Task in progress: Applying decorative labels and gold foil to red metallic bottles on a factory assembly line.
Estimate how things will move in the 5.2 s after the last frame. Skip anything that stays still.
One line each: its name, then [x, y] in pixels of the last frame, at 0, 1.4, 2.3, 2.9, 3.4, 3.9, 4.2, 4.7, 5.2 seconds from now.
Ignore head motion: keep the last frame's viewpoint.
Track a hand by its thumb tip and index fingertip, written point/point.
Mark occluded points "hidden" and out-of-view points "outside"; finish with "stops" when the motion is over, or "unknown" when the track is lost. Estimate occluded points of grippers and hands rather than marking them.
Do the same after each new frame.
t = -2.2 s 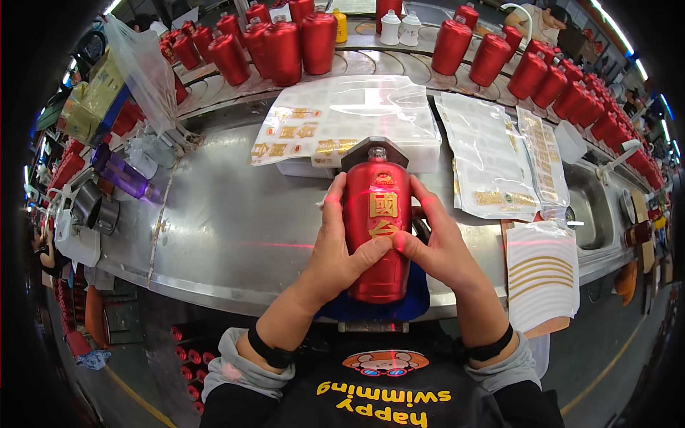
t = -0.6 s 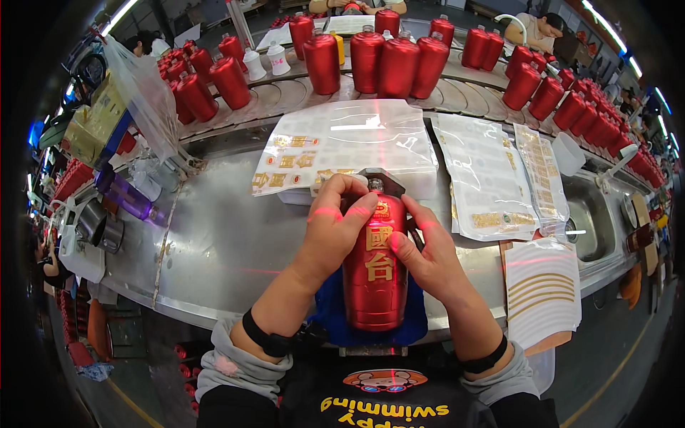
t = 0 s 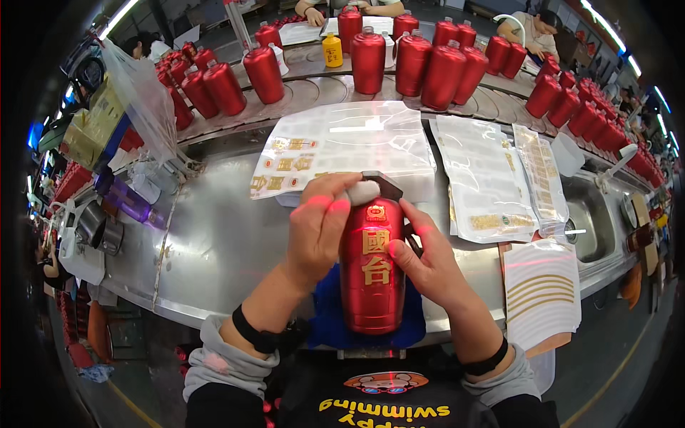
red metallic bottle with gold characters: [374, 262] [372, 262] [371, 262] [367, 257] [364, 259] [390, 277] [376, 283] [378, 271] [371, 254]
dark green squeegee card: [413, 242] [415, 255] [376, 245] [480, 260] [509, 237] [539, 210] [539, 204] [538, 194] hidden
gold dragon decal with green emblem: [501, 221] [501, 221] [501, 221] [501, 221] [498, 217] [500, 223] [450, 264] [465, 232] [503, 184]
left hand: [354, 207]/[366, 182] [358, 318]/[327, 254] [383, 320]/[336, 259] [376, 324]/[331, 258] [375, 327]/[328, 259] [389, 274]/[398, 224] [461, 251]/[462, 238] [383, 266]/[387, 222] [402, 333]/[410, 295]
right hand: [388, 244]/[404, 203] [412, 237]/[410, 235] [368, 253]/[369, 240] [482, 271]/[479, 253] [532, 230]/[529, 222] [521, 221]/[519, 218] [502, 230]/[499, 203] [513, 194]/[516, 197] [530, 187]/[533, 187]

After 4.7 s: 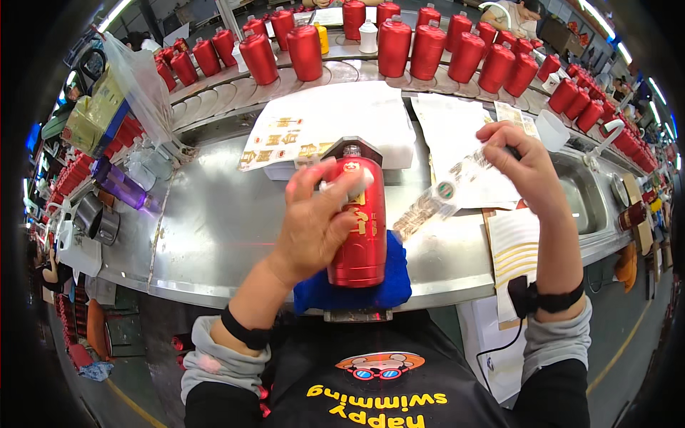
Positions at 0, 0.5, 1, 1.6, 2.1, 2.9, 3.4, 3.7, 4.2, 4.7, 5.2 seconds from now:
dark green squeegee card: [513, 153] hidden hidden hidden hidden [450, 245] [443, 249] [440, 250] [438, 251] [439, 244] [392, 271]
gold dragon decal with green emblem: [444, 192] [488, 160] [494, 170] [486, 171] [464, 173] [365, 254] [364, 252] [364, 252] [365, 252] [365, 251] [357, 252]
left hand: [363, 217]/[365, 178] [387, 290]/[393, 252] [372, 275]/[377, 228] [354, 206]/[368, 174] [347, 279]/[325, 206] [328, 257]/[328, 261] [327, 250]/[326, 256] [328, 248]/[326, 252] [330, 248]/[328, 252] [320, 238]/[312, 231] [335, 259]/[322, 225]
right hand: [488, 154]/[492, 157] [515, 162]/[518, 163] [514, 158]/[520, 159] [504, 158]/[509, 158] [485, 149]/[495, 147] [422, 238]/[430, 246] [419, 244]/[422, 250] [415, 245]/[421, 252] [414, 246]/[419, 253] [422, 239]/[423, 224] [380, 266]/[385, 250]

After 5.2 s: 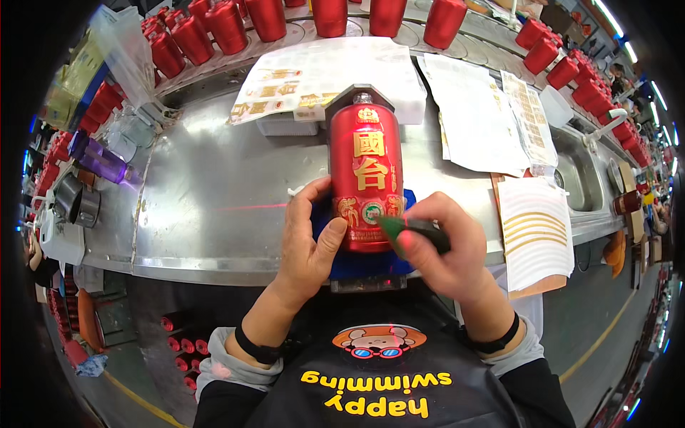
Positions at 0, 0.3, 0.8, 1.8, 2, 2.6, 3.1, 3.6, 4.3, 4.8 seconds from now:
dark green squeegee card: [412, 233] [411, 234] [393, 276] [431, 221] [432, 210] [431, 169] [406, 160] [412, 154] [435, 168] [470, 183]
gold dragon decal with green emblem: [371, 212] [370, 213] [384, 211] [363, 209] [357, 212] [354, 211] [353, 212] [352, 212] [353, 212] [362, 212]
left hand: [344, 221]/[326, 183] [345, 228]/[322, 180] [358, 251]/[334, 181] [372, 245]/[332, 175] [371, 245]/[325, 175] [368, 230]/[336, 167] [363, 228]/[339, 167] [363, 226]/[339, 166] [364, 220]/[338, 167] [378, 241]/[342, 171]
right hand: [398, 228]/[405, 210] [414, 211]/[415, 205] [395, 266]/[399, 249] [437, 202]/[433, 196] [438, 206]/[429, 179] [417, 171]/[414, 153] [396, 176]/[380, 162] [405, 169]/[388, 150] [420, 199]/[405, 192] [455, 204]/[444, 191]

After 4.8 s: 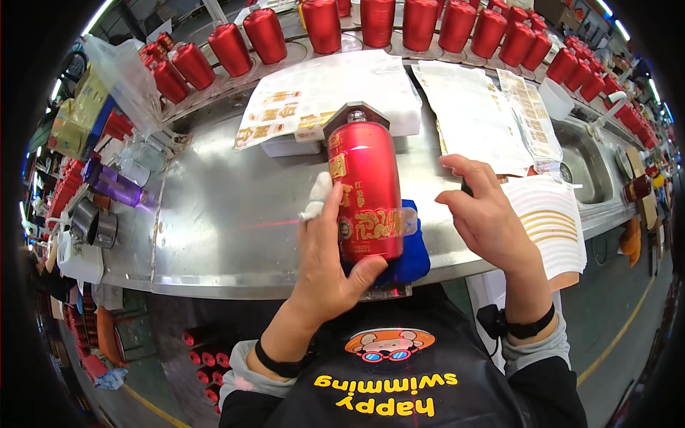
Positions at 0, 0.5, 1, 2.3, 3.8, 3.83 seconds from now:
dark green squeegee card: [467, 188] [407, 225] [430, 223] [411, 194] [393, 225] [384, 239]
left hand: [380, 252]/[340, 188] [382, 260]/[332, 194] [370, 256]/[387, 226] [373, 257]/[318, 193] [376, 253]/[335, 192] [377, 252]/[335, 192]
right hand: [454, 210]/[441, 199] [409, 208]/[410, 193] [436, 206]/[431, 196] [392, 206]/[394, 190] [382, 261]/[369, 244] [383, 257]/[368, 241]

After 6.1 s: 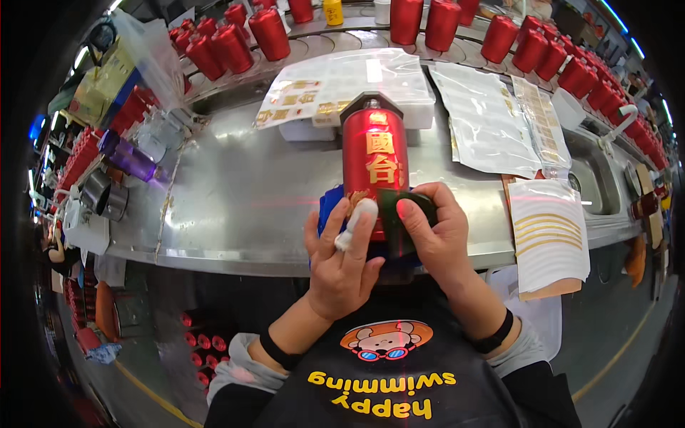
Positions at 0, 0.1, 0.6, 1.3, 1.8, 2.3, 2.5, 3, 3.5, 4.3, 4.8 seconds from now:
dark green squeegee card: [402, 220] [412, 222] [436, 226] [495, 226] [530, 226] hidden hidden hidden [451, 235] stops
gold dragon decal with green emblem: [370, 202] [380, 205] [367, 196] [355, 192] [387, 202] stops
thin gold foil strip: hidden hidden hidden [524, 244] [476, 243] [381, 240] [378, 236] [383, 233] [389, 233] [397, 233] [391, 233]
left hand: [373, 260]/[359, 216] [372, 261]/[354, 217] [369, 249]/[379, 214] [367, 230]/[332, 177] [373, 239]/[342, 184] [360, 241]/[353, 234] [351, 229]/[345, 232] [353, 225]/[342, 218] [364, 225]/[345, 211] [374, 227]/[345, 210] [353, 227]/[337, 212]
right hand: [412, 201]/[416, 200] [411, 204]/[414, 205] [443, 220]/[440, 201] [543, 249]/[545, 241] [511, 246]/[514, 244] [404, 241]/[414, 234] [406, 235]/[416, 232] [416, 235]/[426, 236] [422, 234]/[430, 235] [425, 230]/[434, 231] [424, 228]/[431, 230]

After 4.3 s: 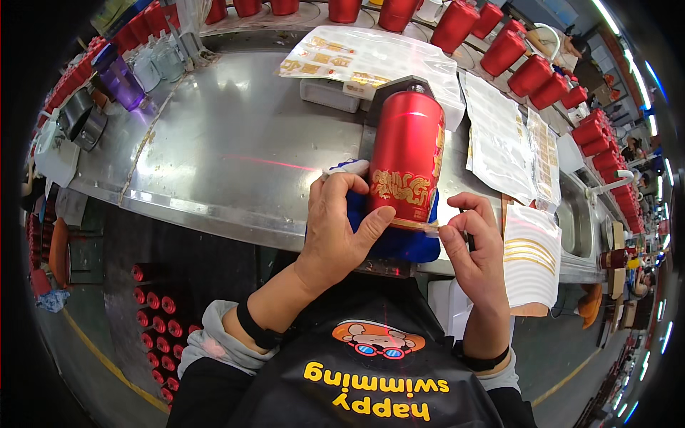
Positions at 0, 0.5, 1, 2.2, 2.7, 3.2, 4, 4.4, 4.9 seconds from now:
dark green squeegee card: [469, 239] [465, 236] [463, 238] [487, 243] [483, 242] [479, 239] [470, 236] [466, 234] [458, 234]
gold dragon decal with green emblem: [409, 188] [407, 187] [405, 191] [399, 191] [386, 189] [378, 186] [376, 186] [376, 187] [370, 187]
thin gold foil strip: [412, 226] [408, 224] [420, 228] [427, 232] [426, 230] [426, 229] [419, 228] [417, 228] [410, 229]
left hand: [392, 213]/[360, 189] [372, 209]/[354, 189] [374, 249]/[379, 252] [375, 241]/[388, 242] [375, 240]/[388, 241] [370, 239]/[386, 245] [365, 235]/[385, 243] [369, 238]/[386, 244] [366, 235]/[381, 242]
right hand: [442, 229]/[448, 232] [440, 227]/[444, 230] [439, 244]/[445, 240] [466, 245]/[471, 249] [462, 243]/[466, 248] [459, 239]/[463, 245] [450, 235]/[454, 243] [446, 233]/[451, 242] [437, 235]/[444, 242]

